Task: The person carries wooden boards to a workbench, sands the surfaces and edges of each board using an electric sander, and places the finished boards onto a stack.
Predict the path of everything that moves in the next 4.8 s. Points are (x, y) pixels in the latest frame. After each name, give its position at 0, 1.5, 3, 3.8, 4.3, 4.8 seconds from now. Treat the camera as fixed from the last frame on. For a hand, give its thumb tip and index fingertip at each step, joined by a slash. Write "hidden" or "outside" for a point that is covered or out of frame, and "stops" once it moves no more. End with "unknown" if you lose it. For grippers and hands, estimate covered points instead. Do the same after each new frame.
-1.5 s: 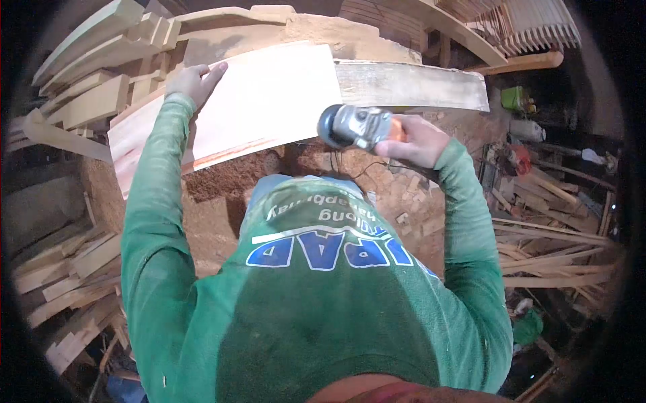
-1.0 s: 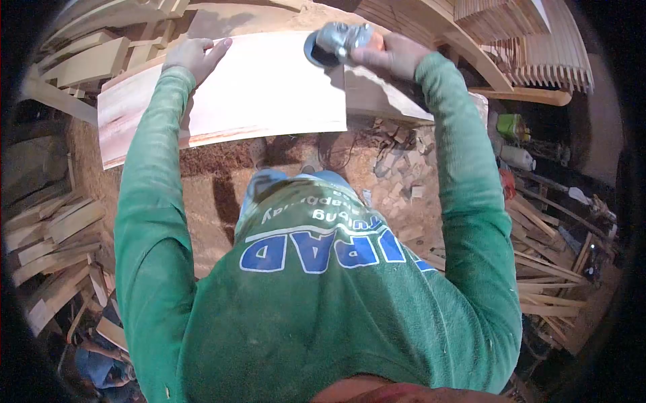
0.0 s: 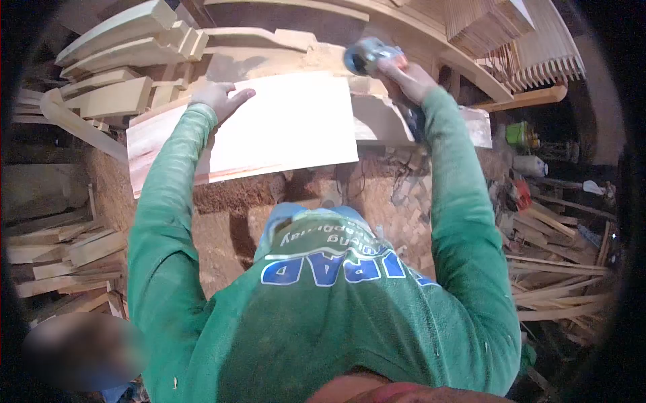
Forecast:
orange and grey electric sander: (386, 62) (373, 137) (364, 79) (371, 145) (367, 133) (374, 92)
left hand: (250, 90)/(232, 92) (236, 119)/(220, 104) (249, 105)/(233, 86) stops
right hand: (380, 72)/(385, 84) (373, 159)/(377, 145) (357, 90)/(368, 97) (369, 169)/(377, 148) (362, 157)/(366, 143) (370, 104)/(380, 104)

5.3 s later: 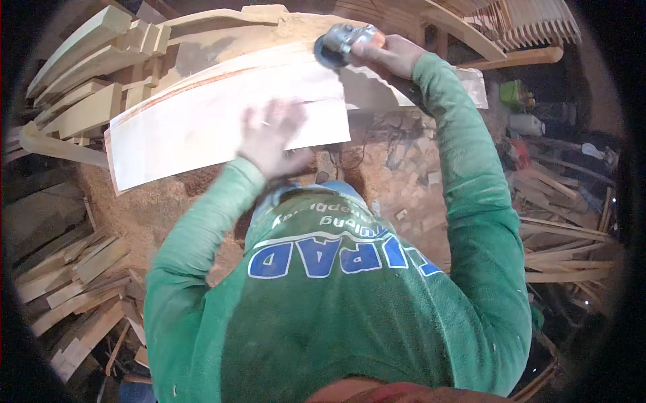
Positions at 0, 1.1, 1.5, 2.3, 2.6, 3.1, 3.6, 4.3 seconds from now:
orange and grey electric sander: (365, 44) (413, 47) (449, 98) (355, 91) (345, 36) (346, 55) (342, 105) (355, 65)
pale wooden boards with reddish grain: (232, 116) (220, 126) (222, 60) (227, 111) stops
left hand: (304, 154)/(300, 112) (223, 153)/(240, 116) (218, 23)/(198, 24) (221, 68)/(208, 66) stops
right hand: (354, 51)/(366, 65) (400, 61)/(401, 61) (436, 116)/(436, 104) (367, 117)/(369, 99) (358, 66)/(357, 54) (363, 80)/(367, 65) (354, 126)/(354, 105) (368, 89)/(372, 74)

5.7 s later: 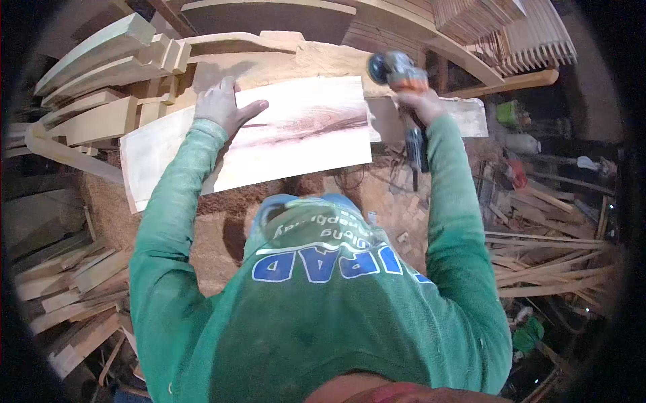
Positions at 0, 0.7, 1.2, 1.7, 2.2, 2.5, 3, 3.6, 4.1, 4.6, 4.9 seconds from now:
orange and grey electric sander: (408, 83) (461, 137) (419, 127) (162, 177) (91, 218) (83, 228) (112, 198) (230, 136) (418, 85) (424, 81) (199, 145)
pale wooden boards with reddish grain: (252, 136) (251, 113) (206, 136) (159, 167) (126, 187) (107, 186) (138, 180) (215, 145) (236, 137) (227, 136) (183, 158)
left hand: (265, 105)/(233, 90) (247, 113)/(214, 97) (118, 198)/(107, 182) (127, 198)/(118, 180) (123, 200)/(118, 181) (110, 205)/(108, 190) (128, 199)/(122, 181) (129, 202)/(123, 186) stops
right hand: (397, 97)/(397, 92) (455, 152)/(452, 137) (407, 166)/(408, 135) (152, 217)/(184, 169) (93, 245)/(99, 204) (87, 257)/(87, 213) (115, 235)/(119, 184) (206, 189)/(248, 136) (398, 112)/(410, 96) (408, 103)/(417, 98) (191, 199)/(217, 129)

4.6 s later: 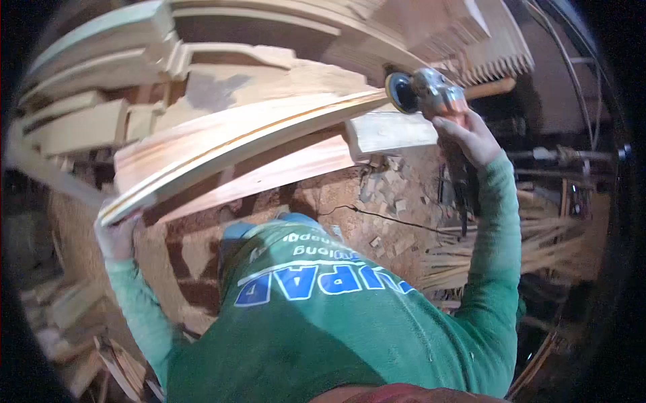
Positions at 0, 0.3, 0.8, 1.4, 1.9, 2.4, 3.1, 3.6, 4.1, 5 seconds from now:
orange and grey electric sander: (444, 105) (320, 136) (112, 227) (412, 120) (454, 165) (441, 194) (460, 162) (398, 141) (222, 166) (167, 197)
pale wooden boards with reddish grain: (252, 143) (220, 161) (262, 134) (256, 139) (298, 118) (311, 146) (289, 150) (234, 146) (186, 169) (158, 181)
left hand: (136, 213)/(127, 200) (141, 213)/(134, 196) (130, 200)/(128, 179) (136, 212)/(125, 196) (171, 173)/(161, 133) (316, 111)/(283, 112) (253, 162)/(244, 145) (151, 197)/(143, 176) (153, 199)/(143, 177) (150, 198)/(147, 180)
right hand: (437, 120)/(435, 115) (316, 184)/(325, 125) (135, 270)/(129, 208) (403, 151)/(405, 122) (447, 170)/(444, 165) (437, 201)/(434, 196) (455, 170)/(453, 162) (394, 176)/(392, 138) (216, 215)/(235, 155) (175, 245)/(172, 172)

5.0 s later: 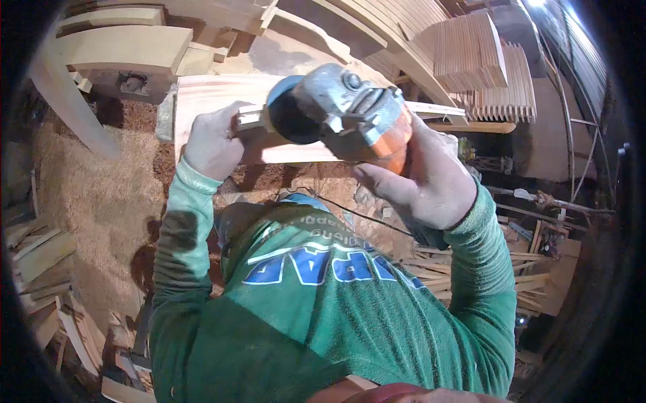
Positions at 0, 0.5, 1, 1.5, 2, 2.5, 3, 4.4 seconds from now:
orange and grey electric sander: (368, 129) (457, 128) (488, 128) (473, 123) (373, 121) (401, 126) (480, 126) (476, 187)
pale wooden boards with reddish grain: (264, 117) (329, 116) (324, 112) (317, 113) (265, 118) (384, 108) (326, 110) (339, 100)
left hand: (246, 132)/(247, 112) (245, 131)/(245, 112) (222, 138)/(215, 115) (248, 136)/(243, 114) (250, 133)/(249, 110) (250, 135)/(243, 114) (224, 139)/(217, 118) (467, 212)/(456, 188)
right hand: (369, 172)/(372, 111) (455, 151)/(452, 124) (485, 136)/(483, 133) (471, 139)/(465, 123) (379, 163)/(375, 105) (408, 165)/(412, 120) (477, 139)/(476, 125) (485, 183)/(475, 177)

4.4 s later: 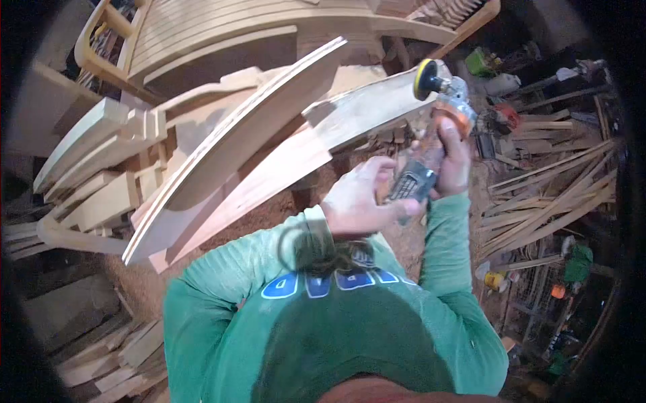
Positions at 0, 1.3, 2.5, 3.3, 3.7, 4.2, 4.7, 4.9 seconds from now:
orange and grey electric sander: (440, 136) (397, 92) (388, 94) stops
pale wooden boards with reddish grain: (232, 151) (232, 151) (242, 130) outside outside outside outside outside
left hand: (414, 203)/(390, 167) (387, 116)/(379, 96) (262, 125)/(222, 122) outside (275, 113)/(261, 107) (280, 115)/(262, 111) stops
right hand: (447, 121)/(432, 120) (389, 108)/(389, 121) (380, 96)/(390, 109) (492, 35)/(459, 12) (490, 3)/outside outside outside outside

